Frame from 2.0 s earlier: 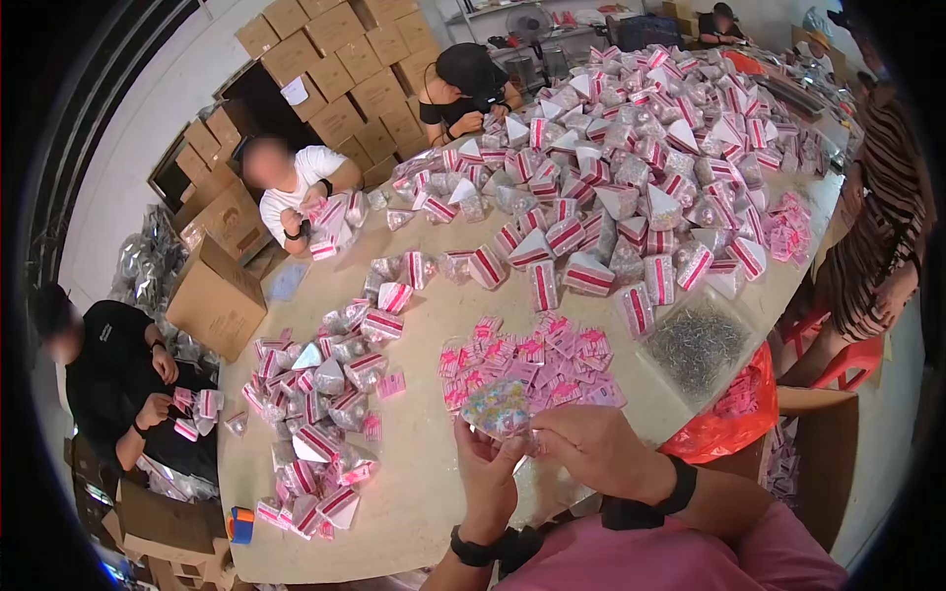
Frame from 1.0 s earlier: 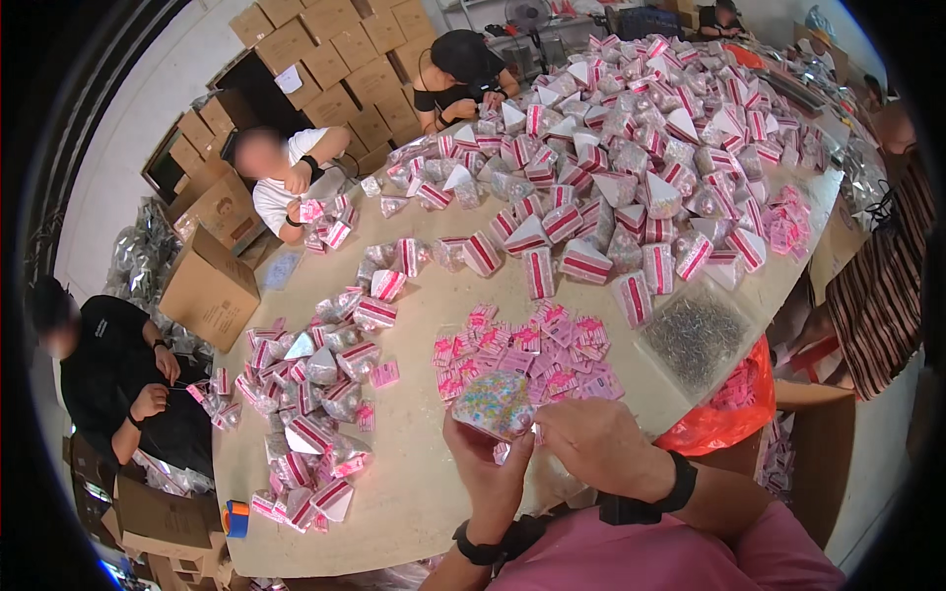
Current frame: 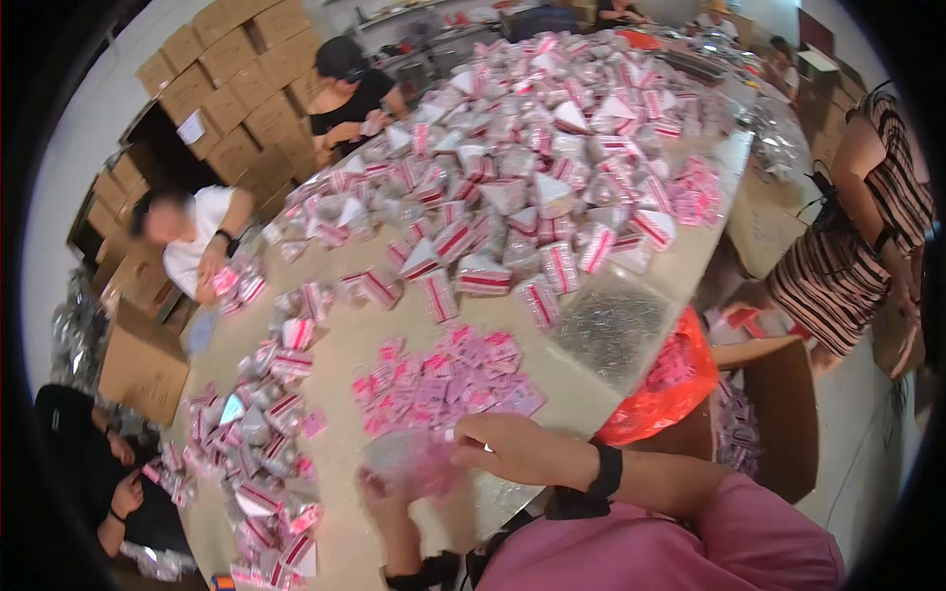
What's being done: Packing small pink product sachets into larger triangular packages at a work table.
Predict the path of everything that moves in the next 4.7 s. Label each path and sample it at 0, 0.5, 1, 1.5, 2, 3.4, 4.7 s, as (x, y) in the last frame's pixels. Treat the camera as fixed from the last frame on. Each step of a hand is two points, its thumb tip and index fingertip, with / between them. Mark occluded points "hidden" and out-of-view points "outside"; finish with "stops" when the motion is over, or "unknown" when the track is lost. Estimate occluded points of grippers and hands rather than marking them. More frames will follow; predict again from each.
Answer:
small pink tag sachet: hidden hidden hidden hidden hidden (416, 376) (448, 440)
left hand: (395, 475)/(367, 462) (386, 486)/(356, 467) (443, 488)/(420, 462) (479, 489)/(460, 461) (467, 394)/(455, 368) (423, 386)/(417, 356) (436, 442)/(428, 417)
right hand: (461, 454)/(466, 442) (604, 343)/(601, 340) (613, 324)/(612, 325) (622, 316)/(626, 319) (623, 320)/(627, 323) (538, 377)/(539, 373) (461, 407)/(463, 408)

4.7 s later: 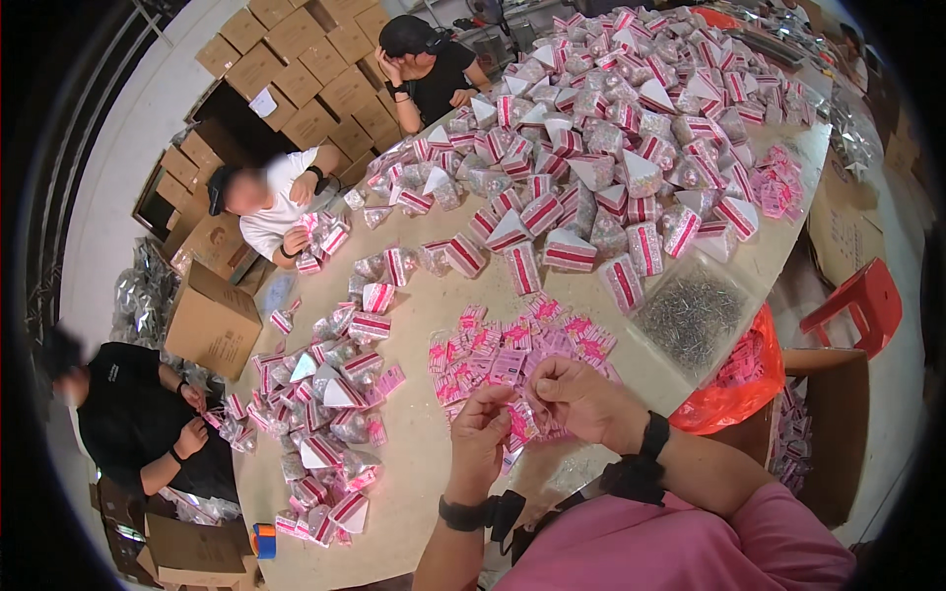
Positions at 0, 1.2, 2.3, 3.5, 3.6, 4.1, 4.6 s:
triangular cake-slice ornament: (522, 269) (522, 269) (522, 269) (486, 390) (482, 394) (483, 411) (485, 416)
small pink tag sachet: (520, 414) (514, 435) (544, 409) (530, 419) (529, 421) (538, 420) (553, 445)
left hand: (509, 414)/(503, 388) (527, 445)/(529, 402) (526, 330)/(519, 343) (511, 418)/(485, 395) (510, 421)/(484, 396) (495, 423)/(450, 401) (564, 469)/(550, 436)
right hand: (539, 382)/(540, 383) (526, 439)/(530, 448) (571, 404)/(569, 404) (536, 413)/(525, 401) (537, 407)/(526, 403) (555, 405)/(551, 398) (561, 442)/(559, 438)

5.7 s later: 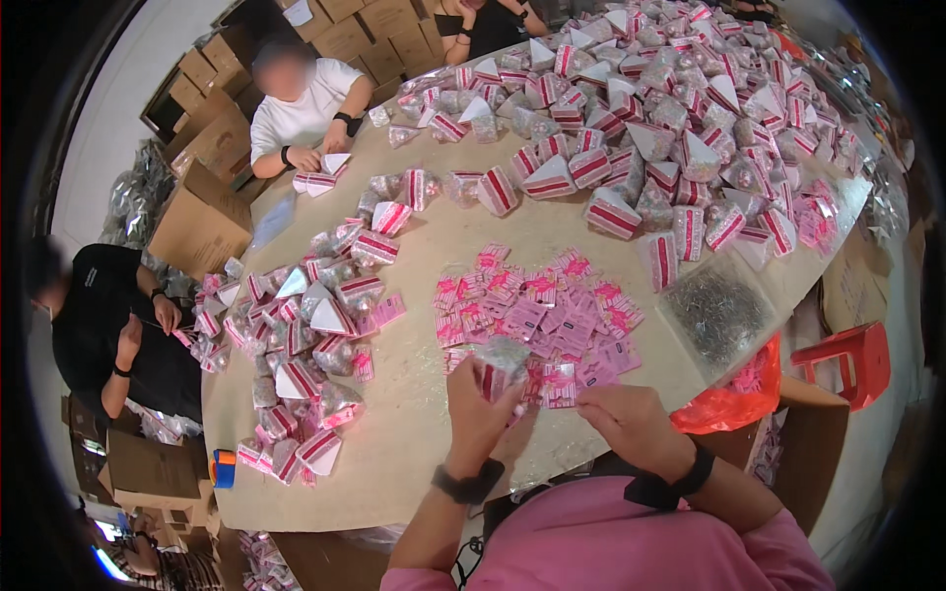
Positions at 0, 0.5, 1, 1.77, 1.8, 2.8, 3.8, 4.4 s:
triangular cake-slice ornament: (498, 369) (509, 381) (509, 381) (510, 378) (510, 378) (515, 387) (321, 364) (337, 407)
small pink tag sachet: (557, 387) (544, 421) hidden hidden hidden hidden (357, 368) (363, 366)
left hand: (515, 385)/(489, 360) (520, 407)/(500, 373) (529, 409)/(499, 378) (533, 407)/(499, 379) (533, 406)/(499, 379) (539, 415)/(498, 388) (333, 378)/(327, 371) (508, 405)/(492, 385)
right hand: (581, 418)/(578, 404) (569, 420)/(563, 404) (568, 415)/(575, 410) (570, 412)/(576, 405) (570, 411)/(574, 403) (567, 414)/(574, 408) (597, 380)/(593, 370) (715, 314)/(718, 307)

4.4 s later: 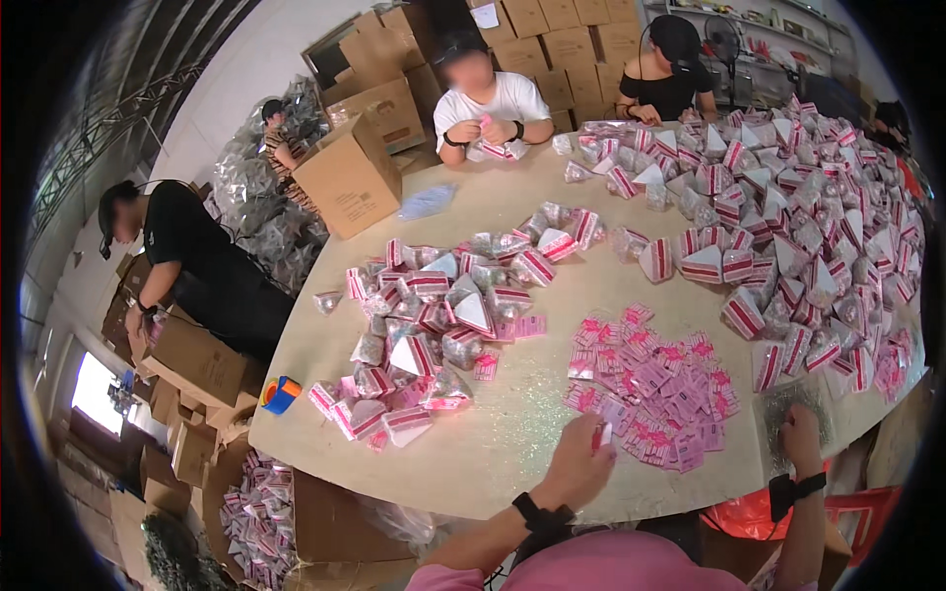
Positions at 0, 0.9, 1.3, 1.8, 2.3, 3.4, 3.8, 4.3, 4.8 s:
small pink tag sachet: hidden hidden hidden hidden hidden hidden hidden (652, 435) (623, 411)
left hand: (607, 446)/(601, 425) (605, 452)/(601, 422) (621, 461)/(619, 430) (630, 472)/(633, 441) (662, 464)/(667, 441) (691, 485)/(673, 502) (673, 471)/(670, 462) (647, 453)/(662, 410) (608, 400)/(635, 398)
right hand: (788, 427)/(793, 421) (811, 393)/(811, 398) (797, 411)/(798, 411) (803, 413)/(802, 415) (792, 420)/(790, 422) (702, 492)/(702, 484) (710, 481)/(709, 479) (715, 479)/(711, 477) (702, 445)/(698, 443)

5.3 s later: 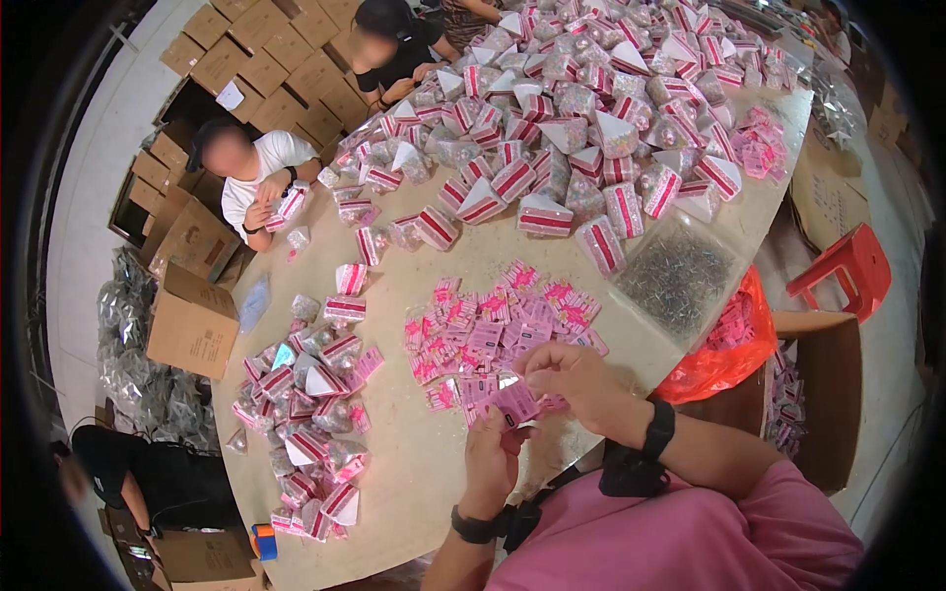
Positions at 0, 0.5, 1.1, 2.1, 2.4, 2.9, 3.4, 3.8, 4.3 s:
triangular cake-slice ornament: (602, 245) (602, 245) (602, 245) (602, 245) (602, 245) (602, 245) (604, 247) (523, 258) (489, 352)
small pink tag sachet: (511, 405) (512, 392) (511, 396) (514, 395) (516, 394) hidden hidden hidden (530, 390)
left hand: (487, 406)/(515, 390) (514, 408)/(504, 400) (517, 422)/(509, 406) (512, 421)/(517, 429) (518, 413)/(523, 425) (588, 261)/(557, 245) (604, 235)/(579, 232) (512, 268)/(514, 249) (490, 369)/(452, 336)
right hand: (530, 379)/(526, 376) (524, 389)/(521, 388) (523, 410)/(525, 416) (527, 435)/(525, 425) (535, 424)/(541, 421) (591, 391)/(589, 398) (598, 393)/(594, 398) (598, 393)/(592, 392) (551, 375)/(538, 363)

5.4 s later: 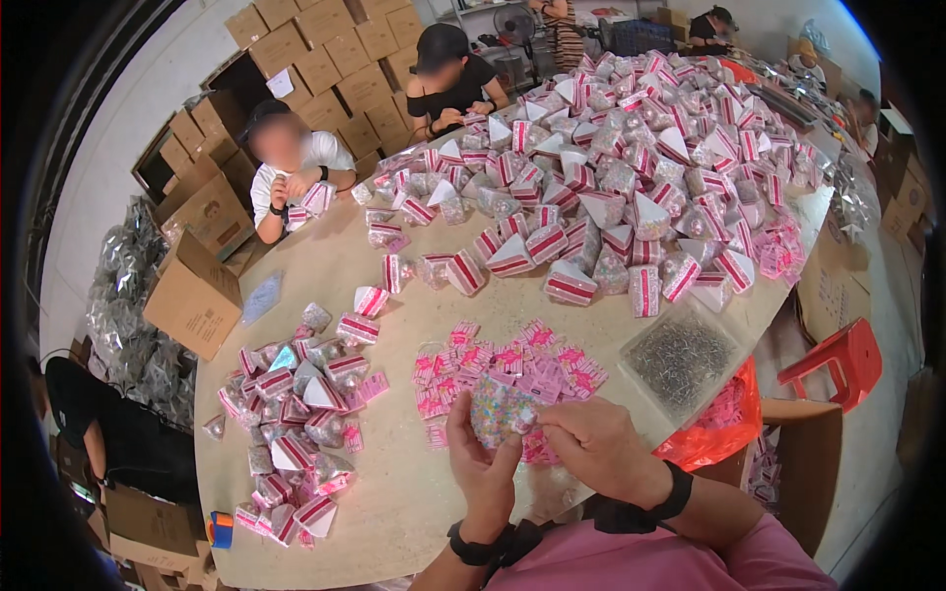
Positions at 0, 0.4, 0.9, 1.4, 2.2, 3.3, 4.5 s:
triangular cake-slice ornament: (501, 411) (502, 412) (506, 414) (512, 422) (292, 446) (343, 481) (343, 481)
small pink tag sachet: (540, 446) (541, 444) (546, 447) (554, 447) (332, 473) (361, 438) (361, 438)
small pink tag sachet: hidden hidden hidden hidden (442, 432) (464, 436) (471, 428)
left hand: (516, 433)/(464, 395) (521, 436)/(463, 398) (530, 435)/(469, 401) (530, 443)/(479, 406) (303, 450)/(260, 440) (471, 436)/(462, 443) (478, 422)/(490, 422)
right hand: (550, 429)/(542, 420) (551, 429)/(547, 419) (556, 425)/(549, 419) (548, 427)/(540, 398) (682, 371)/(684, 365) (692, 344)/(686, 343) (566, 449)/(563, 452)

